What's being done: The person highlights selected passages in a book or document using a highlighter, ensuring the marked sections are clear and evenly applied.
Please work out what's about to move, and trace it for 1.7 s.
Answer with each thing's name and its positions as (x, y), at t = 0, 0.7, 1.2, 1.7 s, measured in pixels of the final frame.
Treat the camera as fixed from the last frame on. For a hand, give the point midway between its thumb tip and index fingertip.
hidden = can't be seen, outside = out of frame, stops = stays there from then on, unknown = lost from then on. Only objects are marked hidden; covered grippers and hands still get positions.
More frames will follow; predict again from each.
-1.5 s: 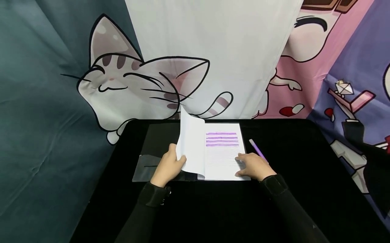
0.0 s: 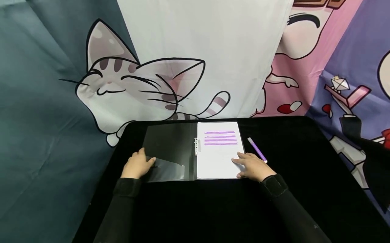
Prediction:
dark gray document folder: (171, 151) (165, 142) (204, 139) (208, 149)
left hand: (146, 154) (145, 138) (198, 160) (202, 172)
right hand: (230, 169) (225, 167) (221, 164) (245, 149)

